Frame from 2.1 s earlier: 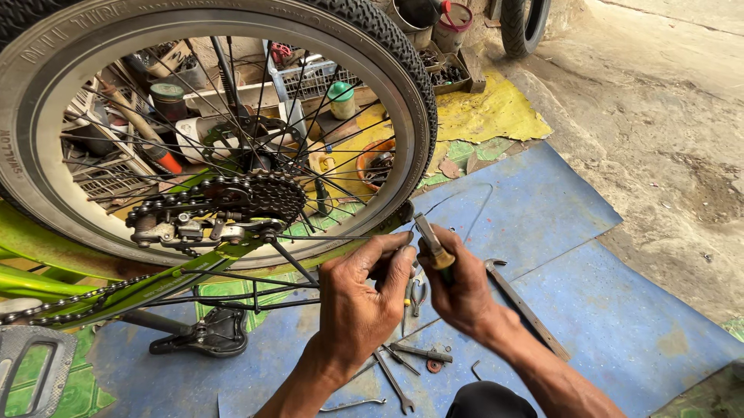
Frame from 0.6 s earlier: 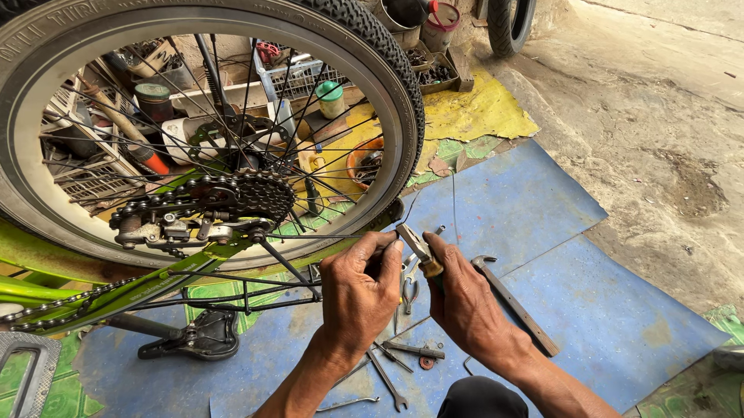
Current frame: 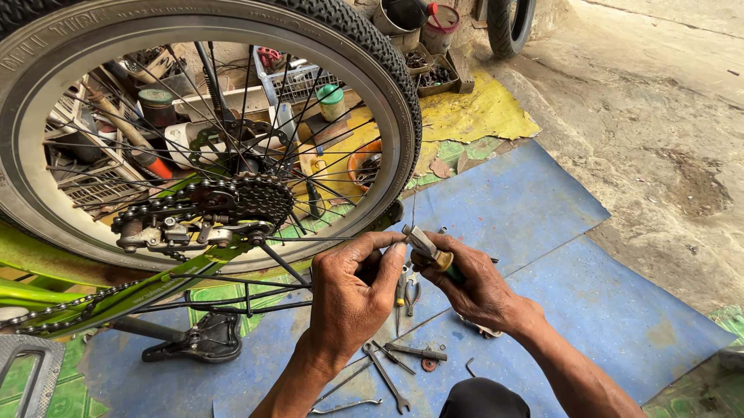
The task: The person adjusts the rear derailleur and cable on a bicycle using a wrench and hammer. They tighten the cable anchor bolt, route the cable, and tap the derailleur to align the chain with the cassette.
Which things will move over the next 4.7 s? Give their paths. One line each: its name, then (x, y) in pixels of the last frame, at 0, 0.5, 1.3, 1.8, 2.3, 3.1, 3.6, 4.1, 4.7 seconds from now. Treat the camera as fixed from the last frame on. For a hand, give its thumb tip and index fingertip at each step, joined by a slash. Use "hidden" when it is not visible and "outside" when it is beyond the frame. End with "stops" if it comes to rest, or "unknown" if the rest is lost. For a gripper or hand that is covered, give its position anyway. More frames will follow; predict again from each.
green and yellow handled pliers: (438, 257) (441, 256) (440, 254) (444, 276) (506, 379) stops
thin derailleur cable: (410, 229) (409, 228) (408, 231) (405, 232) (407, 234) (410, 244) (413, 243) (409, 241) (409, 238)
left hand: (400, 247)/(402, 242) (399, 251)/(400, 250) (396, 250)/(399, 257) (386, 250)/(386, 240) (389, 247)/(388, 250) (401, 251)/(397, 253) stops
right hand: (426, 274)/(418, 237) (424, 271)/(418, 233) (432, 263)/(425, 228) (439, 290)/(432, 264) (456, 341)/(461, 333) (420, 242)/(416, 252) (427, 243)/(425, 253) (420, 243)/(418, 252) (421, 239)/(425, 219)

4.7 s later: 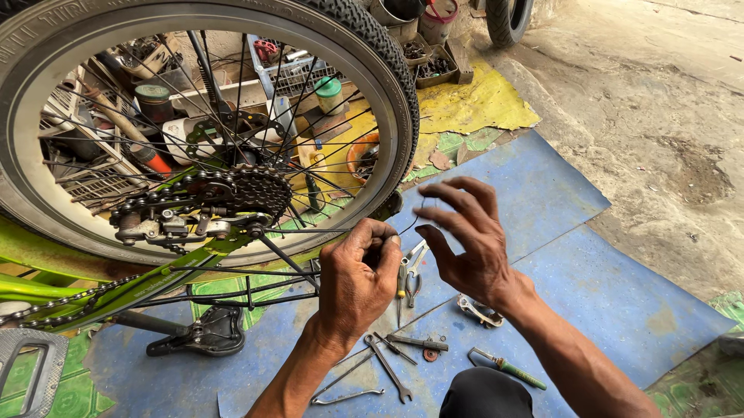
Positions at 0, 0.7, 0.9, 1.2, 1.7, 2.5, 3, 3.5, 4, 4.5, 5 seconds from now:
thin derailleur cable: (407, 229) (409, 232) (411, 234) (414, 239) (417, 239) (417, 246) (417, 238) (413, 231) (417, 242) (414, 233) (415, 257)
left hand: (396, 238)/(393, 241) (396, 239)/(399, 229) (398, 240)/(401, 232) (400, 242)/(403, 230) (405, 251)/(409, 234) (406, 240)/(405, 238) (405, 244)/(403, 235) (405, 250)/(403, 237) (408, 248)/(404, 235) (407, 247)/(404, 231) (407, 258)/(405, 255)
right hand: (419, 229)/(423, 209) (421, 236)/(420, 230) (423, 239)/(424, 234) (428, 245)/(430, 241) (434, 233)/(438, 244) (427, 241)/(426, 246) (429, 241)/(434, 243) (425, 234)/(425, 228) (433, 244)/(429, 245) (431, 234)/(423, 239) (424, 257)/(424, 265)

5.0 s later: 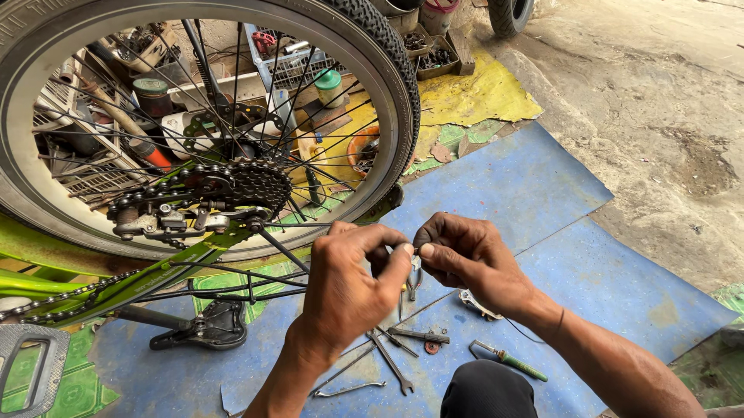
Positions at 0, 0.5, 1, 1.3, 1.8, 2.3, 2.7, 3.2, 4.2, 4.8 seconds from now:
thin derailleur cable: (415, 250) (419, 251) (419, 251) (418, 257) (414, 239) (412, 242) (413, 248) (414, 250) (430, 240) (427, 241)
left hand: (407, 250)/(405, 248) (405, 241)/(407, 249) (410, 252)/(411, 258) (406, 242)/(409, 254) (403, 250)/(402, 231) (406, 252)/(402, 236) (403, 248)/(399, 248) (402, 243)/(406, 236) (417, 243)/(415, 231) (416, 246)/(415, 228)
right hand: (425, 249)/(424, 257) (429, 257)/(424, 242) (427, 260)/(427, 256) (432, 260)/(433, 258) (426, 237)/(424, 245) (422, 242)/(420, 248) (421, 253)/(421, 254) (431, 249)/(427, 253) (444, 248)/(443, 236) (445, 253)/(440, 246)

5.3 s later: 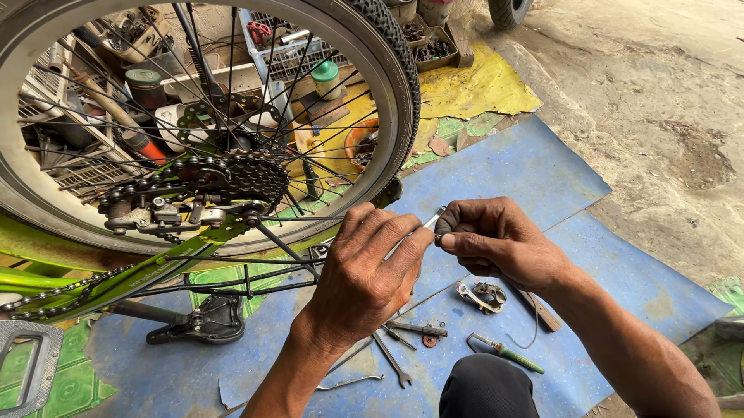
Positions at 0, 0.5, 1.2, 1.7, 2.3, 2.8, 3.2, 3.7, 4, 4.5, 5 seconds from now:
thin derailleur cable: (434, 236) (429, 248) (438, 234) (437, 216) (433, 226) (426, 250) (424, 251) (443, 240) (441, 238) (449, 229) (427, 240)
left hand: (421, 249)/(427, 233) (419, 237)/(418, 231) (425, 247)/(431, 228) (413, 238)/(420, 215) (420, 242)/(422, 221) (419, 232)/(413, 224) (412, 227)/(403, 224) (419, 257)/(437, 226) (418, 262)/(438, 243) (438, 246)/(431, 231) (419, 223)/(413, 233)
right hand: (444, 240)/(442, 245) (448, 250)/(447, 233) (449, 242)/(450, 248) (457, 225)/(456, 225) (458, 220)/(452, 229) (441, 252)/(437, 230) (442, 243)/(441, 226) (455, 245)/(453, 248) (458, 244)/(456, 249) (468, 236)/(463, 237) (447, 250)/(436, 225)

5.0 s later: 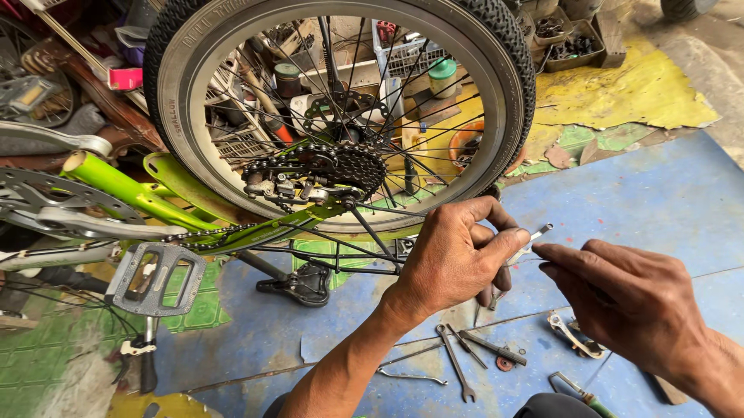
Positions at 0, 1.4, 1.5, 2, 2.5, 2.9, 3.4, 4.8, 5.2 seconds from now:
thin derailleur cable: (531, 258) (537, 245) (535, 245) (537, 245) (538, 249) (551, 244) (565, 256) (515, 252) (511, 249)
left hand: (526, 238)/(516, 246) (536, 228)/(524, 226) (535, 227)/(522, 223) (530, 268)/(530, 236) (518, 267)/(537, 249) (532, 257)/(538, 242) (563, 255)/(561, 217) (517, 280)/(515, 284) (506, 275)/(509, 272)
right hand: (554, 273)/(545, 244) (546, 255)/(557, 228) (548, 253)/(552, 232) (550, 258)/(544, 272) (552, 258)/(548, 276) (568, 261)/(557, 251) (575, 251)/(565, 256) (520, 258)/(518, 264) (512, 242)/(501, 242)

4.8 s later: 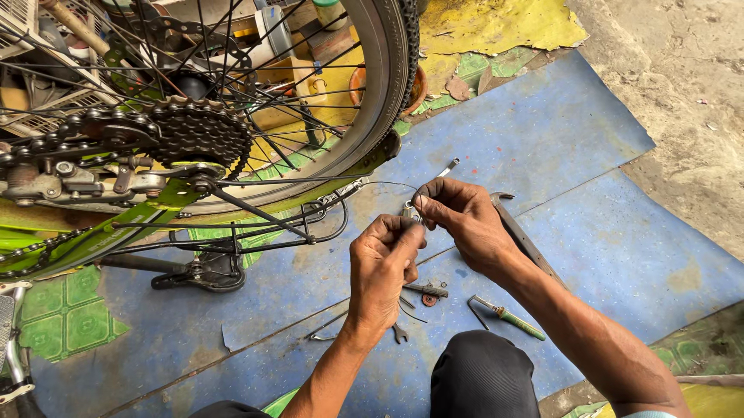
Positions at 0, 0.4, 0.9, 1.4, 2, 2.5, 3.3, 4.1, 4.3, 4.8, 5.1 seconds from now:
small dark-handled wire cutters: hidden hidden hidden hidden (436, 256) (437, 242) (442, 259) (451, 250) (450, 249) (450, 240) (455, 228)
left hand: (418, 228)/(418, 232) (407, 225)/(410, 221) (396, 230)/(397, 221) (400, 226)/(415, 220) (382, 206)/(389, 211) (390, 232)/(394, 229) (424, 247)/(419, 228) (417, 246)/(428, 226) (415, 246)/(427, 228) (415, 245)/(429, 230) (413, 244)/(406, 208)
right hand: (420, 203)/(419, 209) (410, 187)/(400, 188) (422, 251)/(401, 225) (421, 250)/(411, 236) (443, 251)/(427, 250) (441, 253)/(430, 245) (431, 260)/(423, 265) (440, 254)/(439, 263) (440, 253)/(443, 264) (432, 255)/(447, 264) (445, 240)/(457, 251)

